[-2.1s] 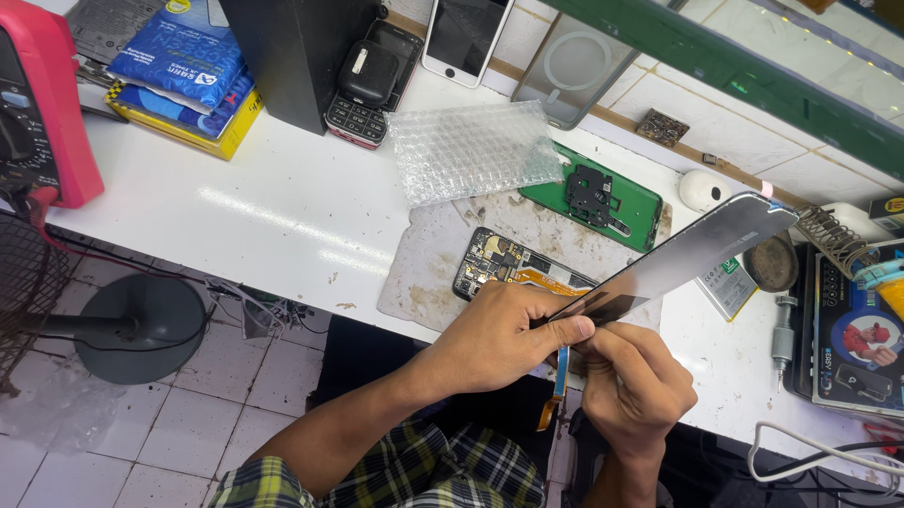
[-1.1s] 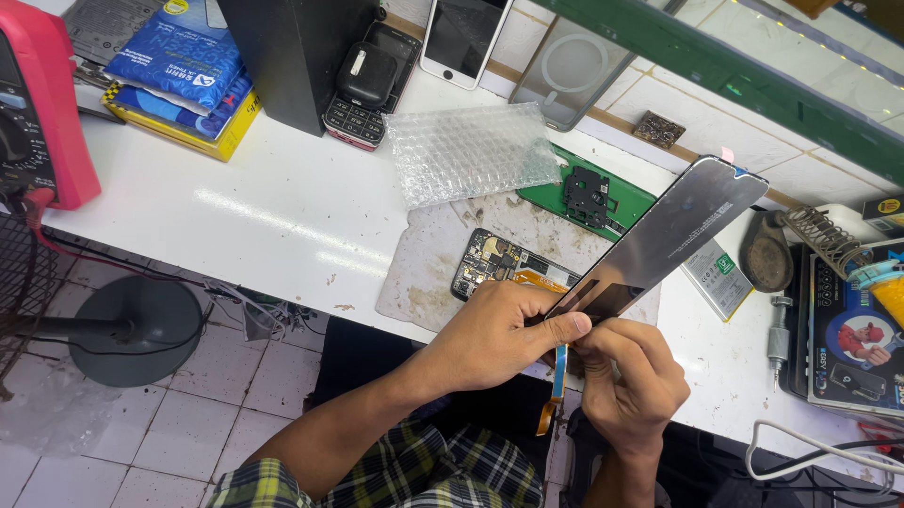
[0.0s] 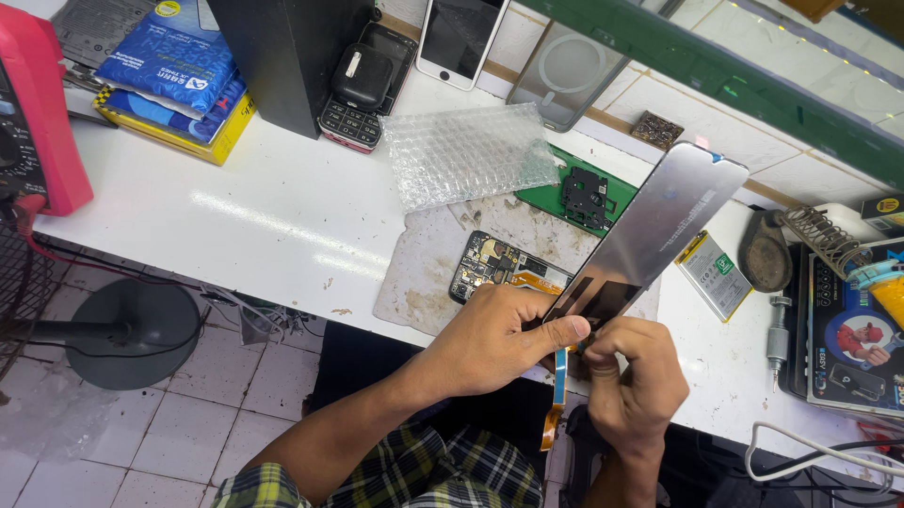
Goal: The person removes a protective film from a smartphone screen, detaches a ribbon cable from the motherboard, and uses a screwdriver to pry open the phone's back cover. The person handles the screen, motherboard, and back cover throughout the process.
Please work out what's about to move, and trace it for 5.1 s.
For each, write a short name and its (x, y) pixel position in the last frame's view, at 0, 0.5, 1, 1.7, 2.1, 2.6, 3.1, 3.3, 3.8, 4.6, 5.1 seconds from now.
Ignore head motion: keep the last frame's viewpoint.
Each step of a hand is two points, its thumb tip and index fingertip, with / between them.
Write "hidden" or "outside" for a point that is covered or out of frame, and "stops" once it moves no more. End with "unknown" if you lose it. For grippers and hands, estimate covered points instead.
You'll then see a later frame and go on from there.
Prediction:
silver-backed phone screen with ribbon cable: (653, 237) (657, 249) (660, 242) (658, 254) (615, 227) (614, 221) (620, 221) (627, 236) (659, 288) (619, 279) (611, 265)
left hand: (586, 329)/(566, 353) (587, 331)/(572, 353) (586, 334)/(573, 357) (587, 335)/(569, 356) (586, 329)/(561, 357) (588, 324)/(562, 355) (582, 323)/(570, 351) (580, 340)/(562, 368) (572, 357)/(602, 335) (562, 367)/(566, 253) (568, 359)/(567, 255)
right hand: (588, 332)/(598, 336) (592, 339)/(593, 333) (642, 391)/(655, 398) (569, 367)/(614, 361) (563, 358)/(609, 378) (564, 352)/(597, 375) (604, 471)/(620, 458) (648, 402)/(656, 374) (650, 334)/(639, 321) (625, 334)/(610, 305) (591, 358)/(631, 274)

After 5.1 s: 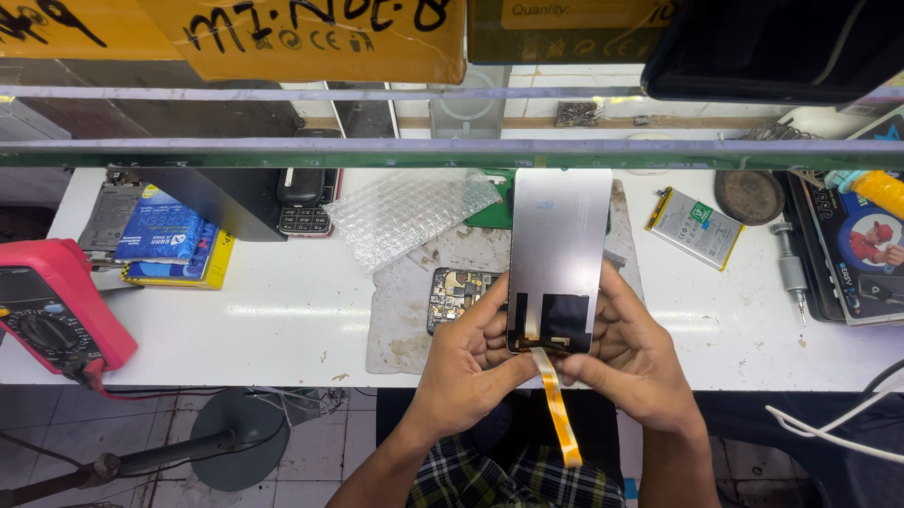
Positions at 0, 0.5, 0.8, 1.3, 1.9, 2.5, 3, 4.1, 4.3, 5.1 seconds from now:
silver-backed phone screen with ribbon cable: (558, 257) (565, 256) (566, 257) (569, 255) (565, 257) (560, 266) (552, 285) (606, 376) (548, 300) (560, 335)
left hand: (542, 358)/(516, 261) (537, 352)/(517, 269) (537, 353)/(518, 269) (541, 348)/(528, 270) (540, 338)/(542, 287) (535, 330)/(540, 312) (529, 327)/(543, 326) (545, 360)/(542, 335) (536, 338)/(532, 318) (544, 369)/(540, 361)
right hand: (569, 350)/(588, 257) (561, 348)/(595, 256) (558, 347)/(591, 257) (562, 341)/(588, 256) (560, 338)/(578, 263) (559, 351)/(575, 273) (558, 366)/(568, 290) (561, 358)/(567, 324) (555, 354)/(554, 329) (612, 296)/(625, 282)

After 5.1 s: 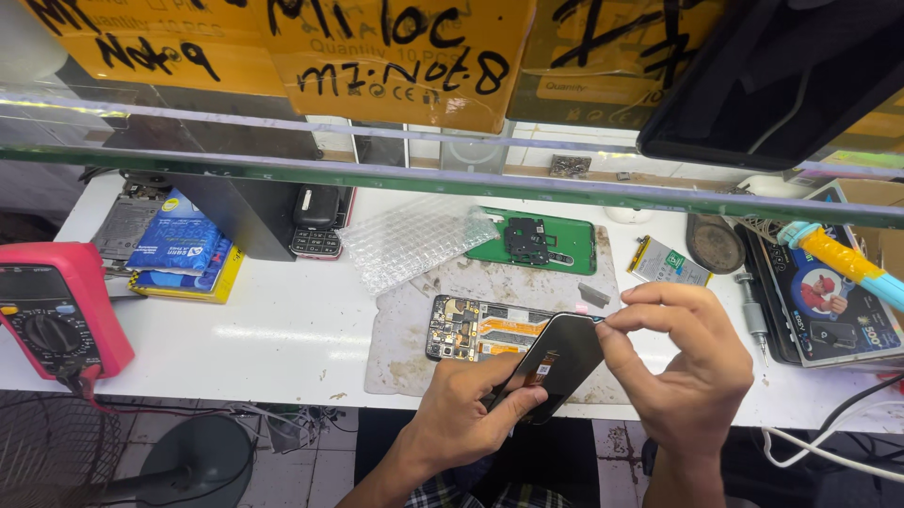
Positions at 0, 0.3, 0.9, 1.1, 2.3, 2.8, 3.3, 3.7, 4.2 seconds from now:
silver-backed phone screen with ribbon cable: (554, 364) (548, 365) (554, 358) (547, 347) (662, 316) (686, 342) stops
phone frame with motherboard: (506, 332) (506, 332) (506, 332) (506, 332) (495, 335) (488, 344) (527, 359) (504, 289) (606, 318)
green-backed phone screen: hidden hidden hidden hidden hidden hidden (503, 359) (490, 285) (583, 311)
thin metal pry tool: (593, 295) (593, 295) (593, 295) (593, 295) (593, 295) (593, 295) (599, 290) (604, 285) (613, 278)
left hand: (539, 396)/(535, 389) (538, 394)/(534, 385) (536, 392)/(524, 395) (537, 387)/(527, 386) (474, 376)/(457, 306) (472, 385)/(444, 334) (495, 359)/(485, 335) (532, 302)/(486, 236) (600, 326)/(577, 255)
right hand: (604, 327)/(616, 315) (608, 333)/(618, 332) (630, 368)/(638, 346) (573, 376)/(573, 347) (679, 309)/(695, 303) (500, 384)/(505, 334) (571, 327)/(564, 304) (582, 301)/(589, 292) (625, 286)/(640, 274)

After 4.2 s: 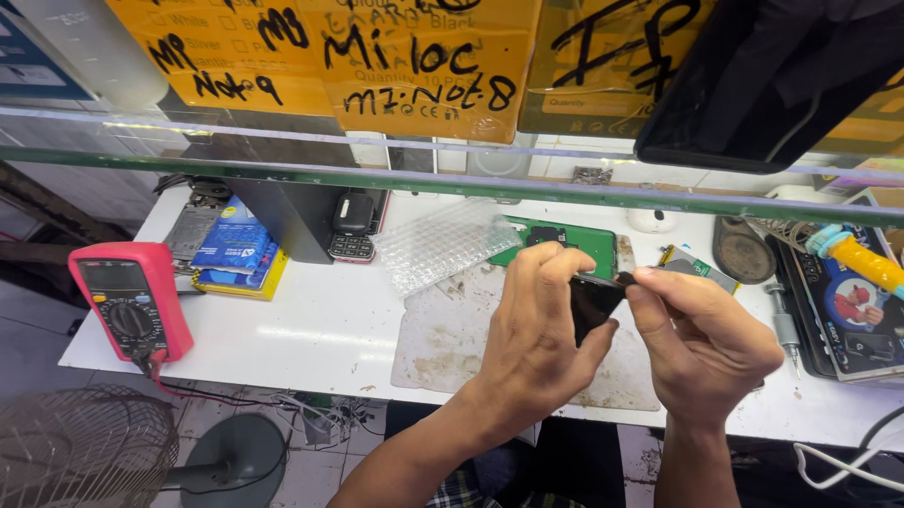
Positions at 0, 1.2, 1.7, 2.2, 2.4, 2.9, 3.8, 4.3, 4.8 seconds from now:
phone frame with motherboard: (593, 299) (582, 304) (577, 294) (564, 317) (570, 323) (570, 339) (598, 336) (593, 358) (579, 364)
green-backed phone screen: (593, 309) (593, 314) (587, 305) (578, 329) (580, 333) (560, 341) hidden hidden hidden
thin metal pry tool: (623, 279) (608, 290) (595, 278) (602, 306) (603, 311) (594, 317) (604, 356) (603, 385) (607, 399)
left hand: (612, 326)/(585, 255) (610, 326)/(577, 295) (603, 324)/(568, 292) (610, 345)/(570, 312) (612, 350)/(576, 322) (594, 337)/(592, 314) (598, 353)/(587, 320) (598, 367)/(583, 352) (593, 379)/(582, 369)
right hand: (636, 288)/(650, 276) (626, 293)/(631, 282) (620, 284)/(620, 273) (630, 321)/(623, 294) (630, 327)/(619, 298) (624, 332)/(609, 306) (614, 367)/(626, 362) (608, 399)/(624, 387) (620, 420)/(642, 406)

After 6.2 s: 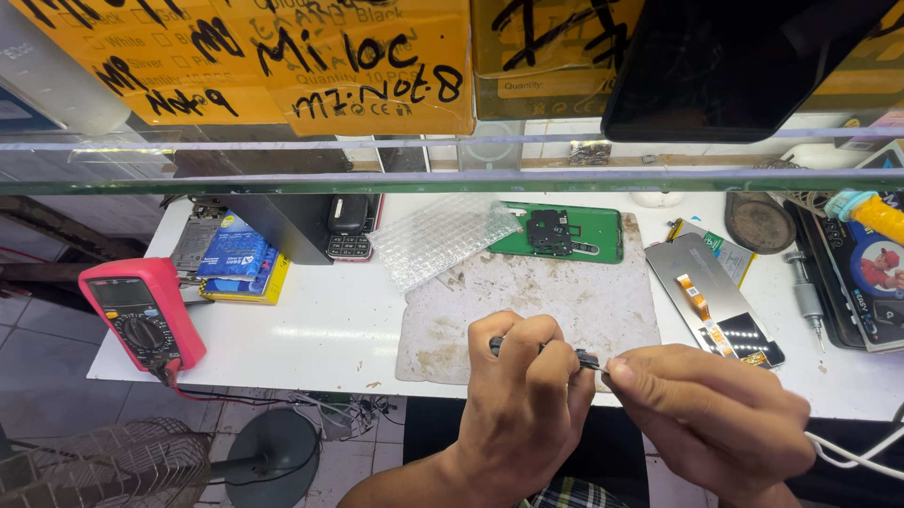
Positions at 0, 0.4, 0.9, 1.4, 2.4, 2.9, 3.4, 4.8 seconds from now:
phone frame with motherboard: (551, 354) (553, 350) (562, 343) (573, 342) (557, 338) (555, 317) (562, 305) (536, 313)
green-backed phone screen: hidden hidden (576, 354) (577, 357) (554, 360) (549, 342) (559, 331) (552, 332)
thin metal pry tool: (602, 370) hidden hidden hidden hidden (617, 336) (601, 230) (601, 230)
left hand: (581, 363)/(570, 351) (583, 371)/(588, 341) (602, 426)/(590, 313) (589, 413)/(587, 316) (609, 353)/(529, 292) (586, 356)/(522, 257) (591, 348)/(525, 253) (552, 391)/(584, 287)
right hand: (618, 373)/(627, 361) (609, 370)/(617, 361) (590, 365)/(597, 355) (584, 368)/(591, 369) (611, 364)/(605, 362) (627, 330)/(637, 319) (571, 351)/(603, 330) (538, 350)/(570, 293)

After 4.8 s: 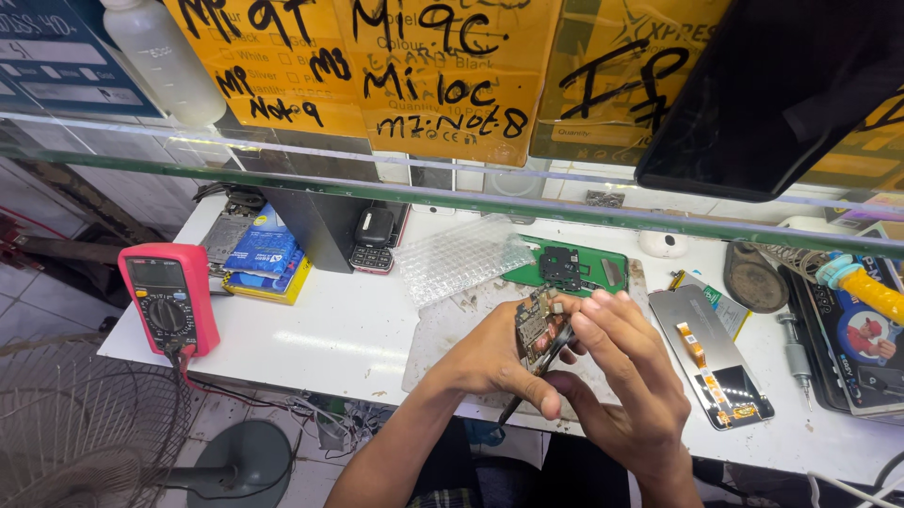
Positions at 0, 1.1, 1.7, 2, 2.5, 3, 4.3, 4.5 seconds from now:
phone frame with motherboard: (545, 341) (554, 349) (555, 353) (567, 389) (564, 414) (524, 409) (461, 374) (449, 356)
green-backed phone screen: (558, 361) (583, 385) (597, 383) (626, 420) (631, 455) (601, 460) (688, 487) (704, 466)
left hand: (555, 416)/(590, 323) (548, 428)/(595, 337) (569, 436)/(588, 340) (593, 480)/(583, 353) (581, 503)/(588, 378) (533, 491)/(552, 364) (475, 455)/(451, 313) (461, 431)/(433, 294)
right hand: (543, 377)/(580, 325) (572, 385)/(599, 374) (592, 476)/(653, 385) (547, 454)/(582, 382) (565, 485)/(592, 397) (583, 466)/(588, 391) (578, 464)/(648, 394) (602, 447)/(699, 392)

